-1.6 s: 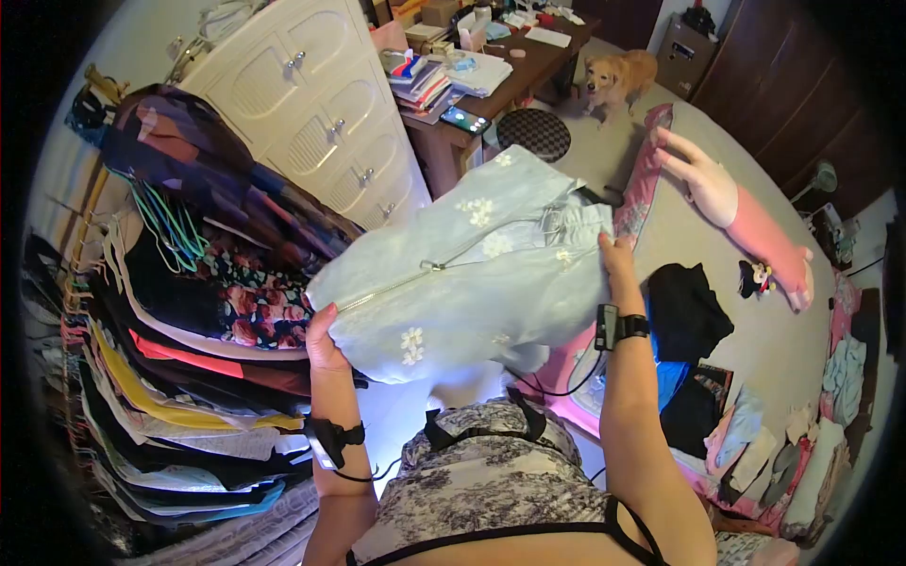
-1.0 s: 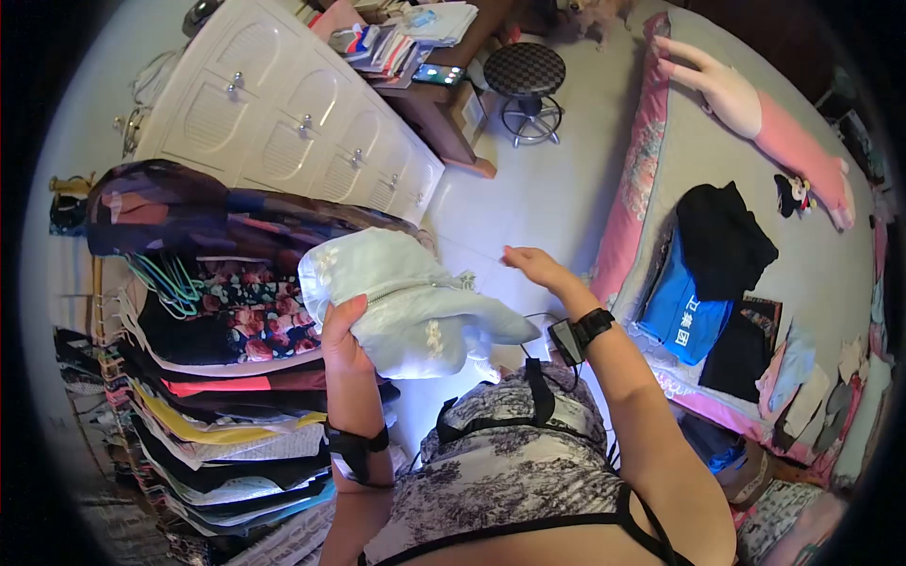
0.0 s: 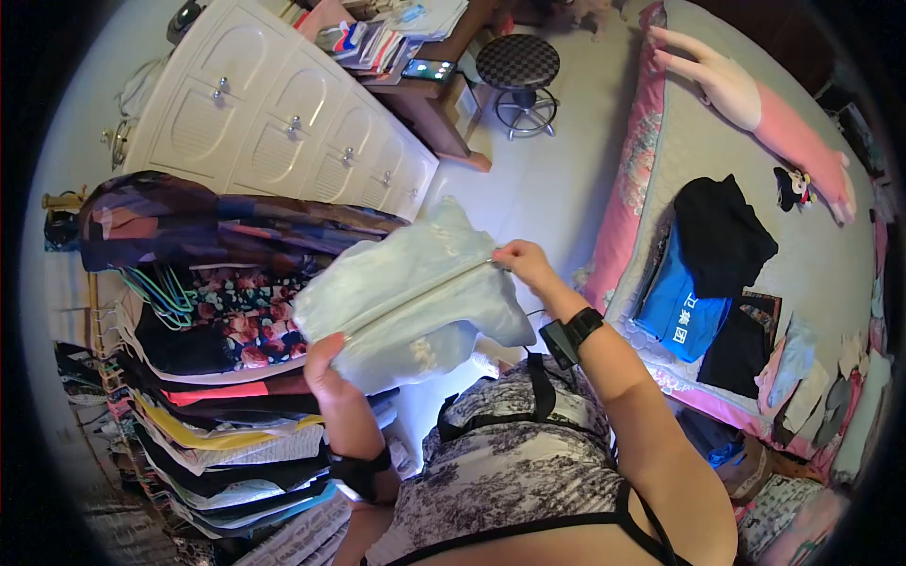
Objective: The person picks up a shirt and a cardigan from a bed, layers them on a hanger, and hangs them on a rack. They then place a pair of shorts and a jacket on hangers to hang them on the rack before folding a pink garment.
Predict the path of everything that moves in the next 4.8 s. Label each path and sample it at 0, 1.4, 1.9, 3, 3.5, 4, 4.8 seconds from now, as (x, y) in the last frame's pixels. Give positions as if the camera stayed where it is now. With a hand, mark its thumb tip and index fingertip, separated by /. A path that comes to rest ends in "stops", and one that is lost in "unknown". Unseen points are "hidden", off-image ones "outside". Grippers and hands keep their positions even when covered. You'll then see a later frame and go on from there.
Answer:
pale blue floral jacket on a black hanger: (413, 301) (385, 312) (408, 267) (316, 324) (268, 358) (248, 387) (167, 378)
left hand: (332, 341)/(336, 294) (266, 387)/(270, 364) (329, 355)/(339, 342) (237, 280)/(225, 272) (212, 322)/(205, 318) (195, 358)/(197, 327) (204, 379)/(204, 347)
right hand: (490, 254)/(497, 260) (501, 228)/(505, 231) (484, 163)/(494, 171) (380, 260)/(379, 237) (344, 356)/(341, 338) (287, 453)/(260, 432) (170, 374)/(162, 363)

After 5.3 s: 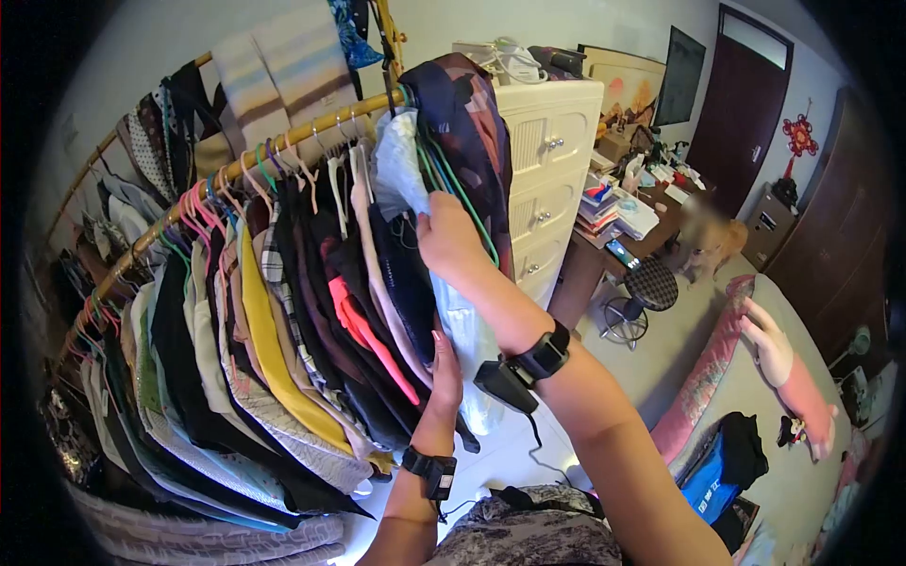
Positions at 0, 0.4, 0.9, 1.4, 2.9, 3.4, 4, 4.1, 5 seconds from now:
pale blue floral jacket on a black hanger: (442, 269) (455, 330) stops
pink garment: (735, 561) (735, 561) (735, 561) (735, 561) (727, 560) (725, 559) outside outside (763, 547)
plain light blue garment: (759, 546) (759, 546) (759, 546) (759, 546) (759, 546) (759, 546) (756, 545) (753, 546) (746, 522)
left hand: (431, 330)/(443, 307) (459, 348)/(470, 338) (539, 413)/(528, 417) (688, 480)/(682, 477) (748, 562)/(740, 565) (749, 556)/(743, 558) (752, 551)/(747, 553) (753, 550)/(749, 552) (773, 525)/(763, 524)
right hand: (425, 215)/(431, 212) (424, 303)/(445, 256) (634, 419)/(622, 420) (723, 494)/(713, 494) outside outside (758, 559)/(754, 557) (754, 561)/(750, 559) (775, 558)/(774, 550)

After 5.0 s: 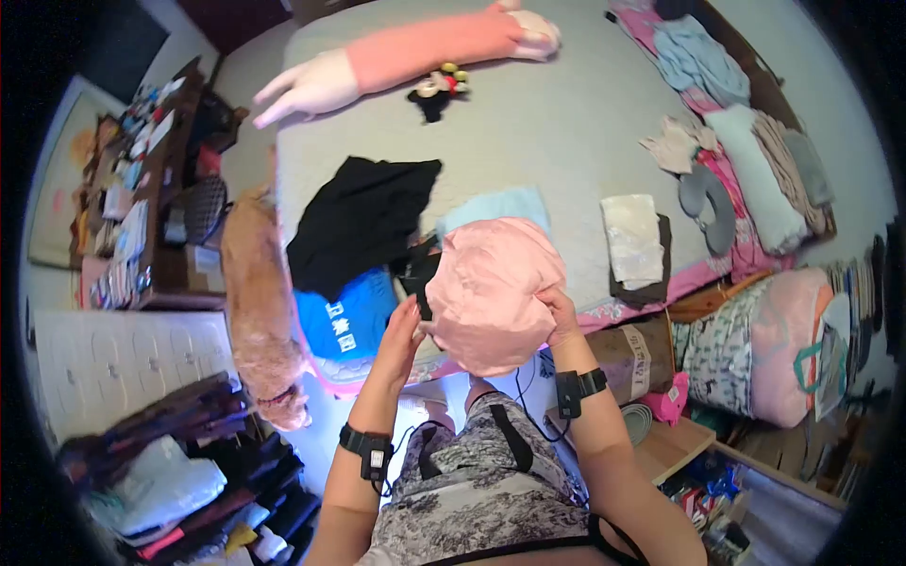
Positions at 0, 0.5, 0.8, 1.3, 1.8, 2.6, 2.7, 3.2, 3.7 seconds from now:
pink garment: (491, 294) (275, 411) (247, 437) (234, 457) (247, 463) (196, 495) (187, 500) (170, 542) (167, 533)
left hand: (410, 307)/(416, 299) (292, 378)/(281, 343) (270, 403)/(257, 369) (239, 407)/(220, 371) (279, 418)/(270, 371) (170, 436)/(168, 415) (165, 444)/(163, 424) (174, 484)/(169, 465) (209, 524)/(208, 508)
right hand: (539, 293)/(522, 279) (357, 346)/(355, 309) (307, 372)/(313, 333) (296, 396)/(308, 339) (286, 394)/(285, 370) (273, 380)/(255, 369) (261, 388)/(245, 378) (245, 433)/(245, 394) (225, 454)/(227, 450)

